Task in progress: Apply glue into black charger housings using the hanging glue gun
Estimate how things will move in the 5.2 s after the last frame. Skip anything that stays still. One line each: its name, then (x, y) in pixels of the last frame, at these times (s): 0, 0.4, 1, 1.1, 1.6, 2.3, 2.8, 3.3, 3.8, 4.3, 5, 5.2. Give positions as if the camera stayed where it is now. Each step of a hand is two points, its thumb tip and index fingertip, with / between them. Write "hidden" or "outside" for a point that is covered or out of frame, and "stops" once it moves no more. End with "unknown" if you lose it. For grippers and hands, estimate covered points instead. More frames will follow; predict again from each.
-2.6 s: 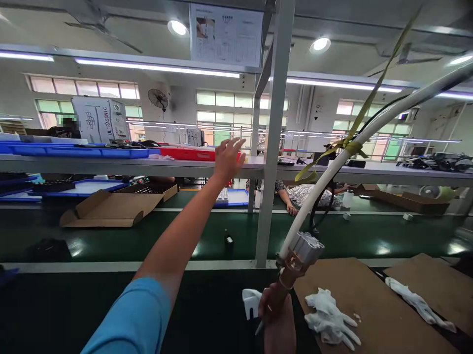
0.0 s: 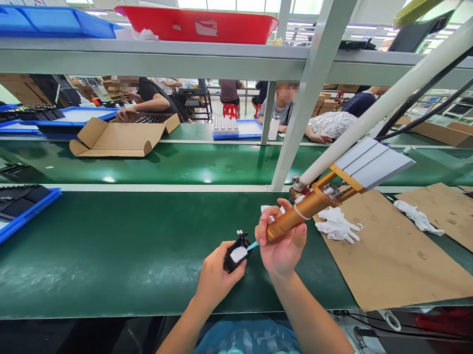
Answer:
orange hanging glue gun: (319, 199) (313, 200) (316, 199) (320, 199) (324, 198) (324, 200) (323, 202) (326, 202) stops
black charger housing: (236, 254) (245, 254) (238, 254) (236, 256) (243, 248) (248, 251) (242, 252) stops
left hand: (241, 260)/(240, 248) (252, 259)/(250, 244) (241, 261)/(243, 249) (238, 263)/(239, 251) (241, 250)/(247, 239) (241, 259)/(249, 243) (242, 256)/(246, 249) (241, 256)/(245, 248) stops
right hand: (305, 222)/(280, 203) (297, 222)/(275, 207) (308, 223)/(283, 201) (311, 222)/(285, 201) (315, 219)/(297, 205) stops

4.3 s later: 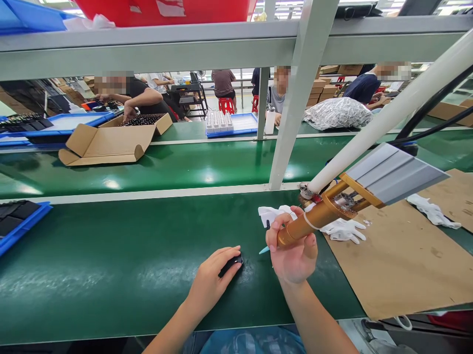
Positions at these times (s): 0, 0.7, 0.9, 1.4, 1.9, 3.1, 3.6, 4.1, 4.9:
orange hanging glue gun: (330, 208) (327, 208) (327, 209) (326, 208) (322, 205) (322, 204) (321, 204) (323, 200) (329, 170)
black charger housing: (232, 264) (236, 260) (234, 259) (235, 259) (236, 257) (235, 257) (194, 194) (198, 199) (198, 199)
left hand: (237, 264)/(241, 254) (241, 264)/(243, 252) (239, 262)/(242, 252) (239, 262)/(244, 258) (230, 239)/(239, 233) (226, 240)/(235, 233) (203, 195)/(201, 185) (237, 217)/(240, 202) (250, 224)/(254, 211)
right hand: (312, 231)/(292, 211) (312, 232)/(291, 212) (312, 231)/(291, 210) (313, 231)/(294, 212) (313, 228)/(297, 210) (313, 229)/(297, 210) (311, 227)/(297, 209) (307, 222)/(295, 213) (306, 201)/(316, 188)

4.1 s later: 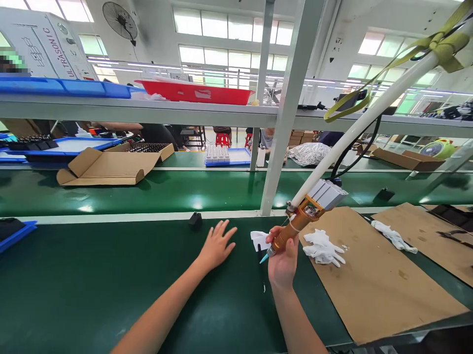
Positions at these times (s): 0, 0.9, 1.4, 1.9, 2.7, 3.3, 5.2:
orange hanging glue gun: (301, 219) (305, 198) (310, 194) (314, 190) stops
left hand: (231, 241)/(235, 226) (244, 247)/(247, 235) (239, 254)/(237, 240) (220, 299)/(220, 280) (202, 298)/(209, 286) (203, 303)/(210, 292) unknown
right hand: (290, 237)/(282, 231) (290, 223)/(298, 212) unknown

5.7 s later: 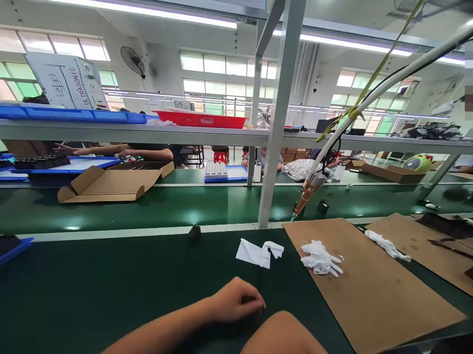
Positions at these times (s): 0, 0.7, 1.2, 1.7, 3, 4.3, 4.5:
black charger housing: (194, 233) (196, 235) (232, 283) (238, 291) (242, 290) (203, 245) (203, 245)
black charger housing: hidden hidden hidden hidden (249, 208) (249, 208) (224, 204)
left hand: (263, 306)/(266, 311) (199, 239)/(195, 225) (235, 293)/(238, 269) (242, 304)/(241, 273) (240, 291)/(242, 278) (207, 254)/(210, 251) (208, 255)/(212, 250)
right hand: (190, 278)/(193, 276) (244, 267)/(240, 267) (240, 273)/(238, 264) (241, 277)/(239, 278) (239, 279)/(238, 278) (217, 233)/(212, 216) (221, 210)/(223, 204)

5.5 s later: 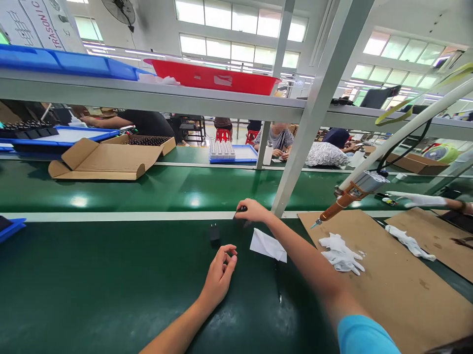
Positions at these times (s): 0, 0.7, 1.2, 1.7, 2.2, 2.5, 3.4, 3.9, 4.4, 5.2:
orange hanging glue gun: (346, 199) (346, 199) (348, 191) (354, 223) (356, 240) (360, 245) (354, 247) (349, 246) (363, 247) (359, 219)
black charger housing: (242, 210) (246, 262) (250, 284) (255, 294) (255, 299) (259, 302) (259, 298) (266, 296) (255, 300) (262, 295)
left hand: (234, 257)/(237, 251) (248, 271)/(243, 248) (253, 275)/(260, 275) (255, 308)/(254, 271) (255, 313)/(248, 284) (258, 309)/(253, 287) (258, 306)/(254, 286) (267, 305)/(261, 282) (250, 307)/(250, 285) (258, 297)/(260, 284)
right hand: (238, 213)/(239, 209) (347, 202)/(366, 190) (322, 204)/(329, 192) (312, 230)/(306, 212) (320, 251)/(304, 236) (326, 256)/(307, 237) (326, 259)/(305, 238) (322, 262)/(301, 251) (346, 267)/(314, 240) (313, 242)/(324, 221)

